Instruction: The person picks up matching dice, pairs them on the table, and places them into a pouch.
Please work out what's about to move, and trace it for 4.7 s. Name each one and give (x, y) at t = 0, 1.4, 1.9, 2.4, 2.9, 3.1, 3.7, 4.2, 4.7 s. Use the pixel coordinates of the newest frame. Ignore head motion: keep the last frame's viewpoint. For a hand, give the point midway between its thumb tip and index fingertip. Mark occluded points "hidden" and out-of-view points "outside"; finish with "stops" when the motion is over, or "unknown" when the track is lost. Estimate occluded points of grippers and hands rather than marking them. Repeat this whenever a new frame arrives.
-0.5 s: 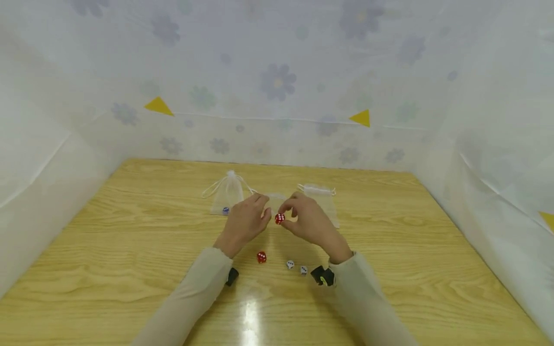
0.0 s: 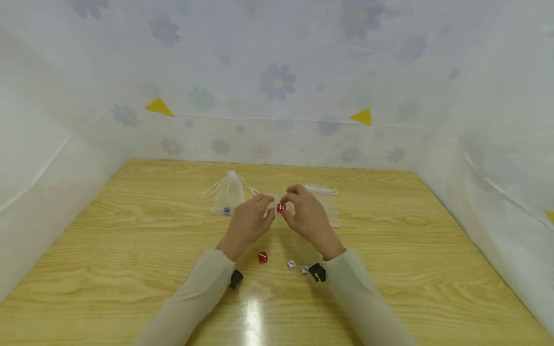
red die: (263, 257) (263, 257) (263, 257) (260, 258) (272, 242) (281, 226) (288, 215) (282, 207) (285, 207)
right hand: (284, 209) (285, 213) (270, 244) (265, 260) (275, 245) (282, 230) (289, 217) (291, 216) (292, 206)

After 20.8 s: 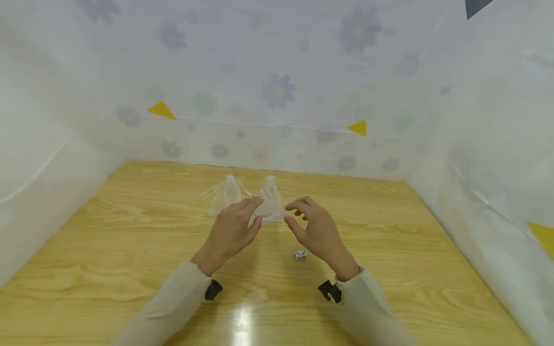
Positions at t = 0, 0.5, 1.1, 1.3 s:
right hand: (287, 216) (306, 246) (306, 255) (308, 253)

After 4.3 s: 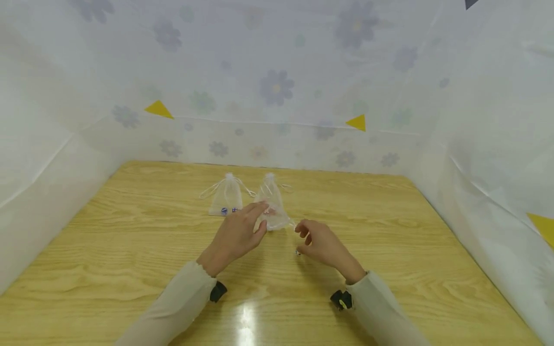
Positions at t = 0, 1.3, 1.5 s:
white die with dark markings: (299, 252) (288, 217) (280, 219)
right hand: (299, 240) (290, 220) (281, 220)

